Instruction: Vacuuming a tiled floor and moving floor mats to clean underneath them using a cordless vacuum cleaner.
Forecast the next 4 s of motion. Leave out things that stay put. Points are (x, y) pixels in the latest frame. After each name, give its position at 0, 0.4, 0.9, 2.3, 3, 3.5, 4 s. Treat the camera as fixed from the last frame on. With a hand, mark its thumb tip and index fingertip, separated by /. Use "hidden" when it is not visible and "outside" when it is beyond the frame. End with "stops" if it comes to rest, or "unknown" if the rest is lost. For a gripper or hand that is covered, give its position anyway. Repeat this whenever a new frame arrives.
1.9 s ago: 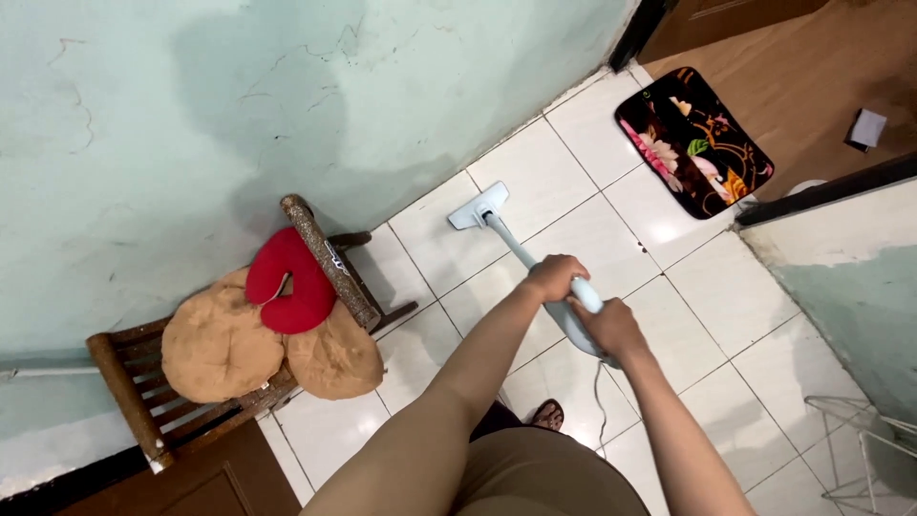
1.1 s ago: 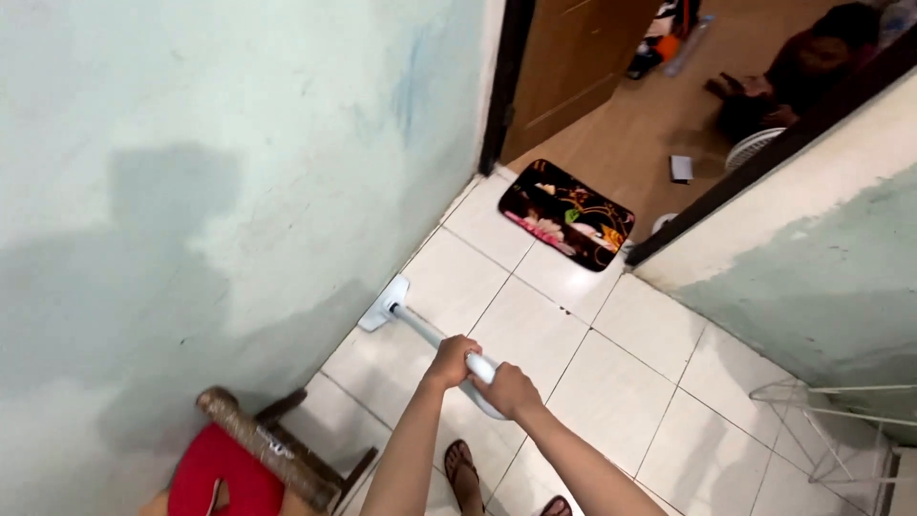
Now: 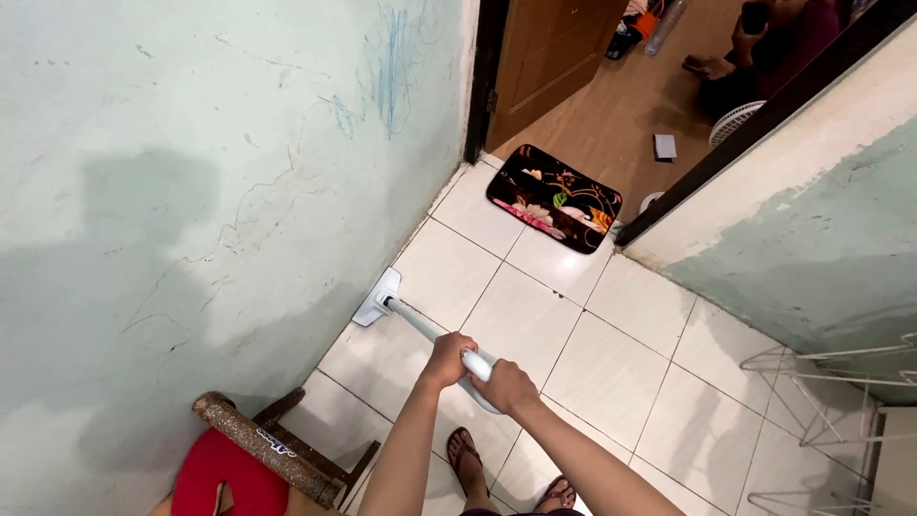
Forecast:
light blue stick vacuum cleaner: (428, 331) (426, 329) (428, 330) (560, 400) (587, 434) (507, 365) (467, 337)
left hand: (470, 365)/(475, 364) (466, 368)/(469, 367) (465, 367)/(471, 361) (601, 440)/(613, 442) (638, 484)/(652, 486) (533, 405)/(545, 409) (484, 372)/(490, 374)
right hand: (468, 376)/(495, 380) (464, 378)/(491, 382) (463, 377)/(491, 382) (624, 464)/(637, 465) unknown

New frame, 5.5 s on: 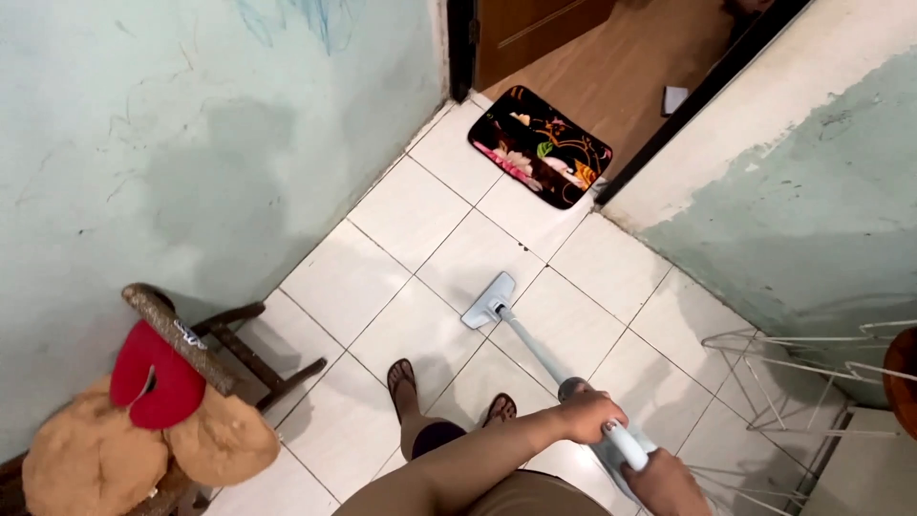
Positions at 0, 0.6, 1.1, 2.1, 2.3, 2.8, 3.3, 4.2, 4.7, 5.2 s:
light blue stick vacuum cleaner: (562, 378) (528, 333) (478, 264) (408, 199) (405, 194) (409, 194) (464, 226) (626, 346) (628, 358) (608, 290)
left hand: (595, 427)/(612, 439) (553, 373)/(568, 384) (514, 293)/(532, 296) (439, 226)/(452, 232) (435, 224)/(448, 229) (441, 225)/(454, 229) (501, 251)/(510, 259) (684, 386)/(695, 391) (682, 395)/(709, 405) (638, 329)/(656, 338)
right hand: (625, 468)/(643, 465) (579, 407)/(589, 412) (521, 314)/(543, 318) (446, 237)/(466, 241) (443, 232)/(462, 235) (451, 232)/(470, 237) (516, 266)/(531, 271) (722, 413)/(733, 416) (708, 433)/(716, 444) (672, 346)/(675, 366)

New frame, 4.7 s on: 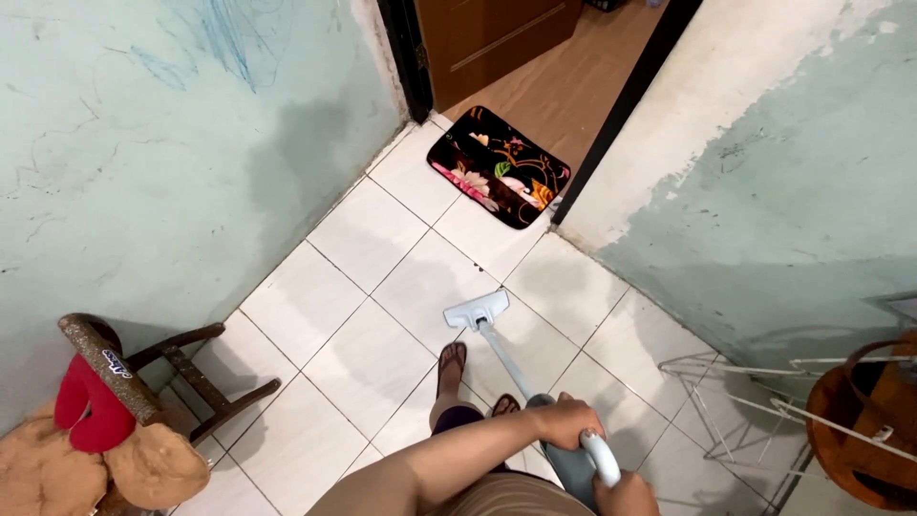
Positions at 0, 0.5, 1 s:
light blue stick vacuum cleaner: (530, 396) (503, 327) (481, 255)
left hand: (575, 436)/(602, 448) (532, 367)/(547, 378) (517, 287)/(527, 293)
right hand: (598, 478)/(610, 488) (549, 390)/(555, 410) (530, 305)/(536, 317)

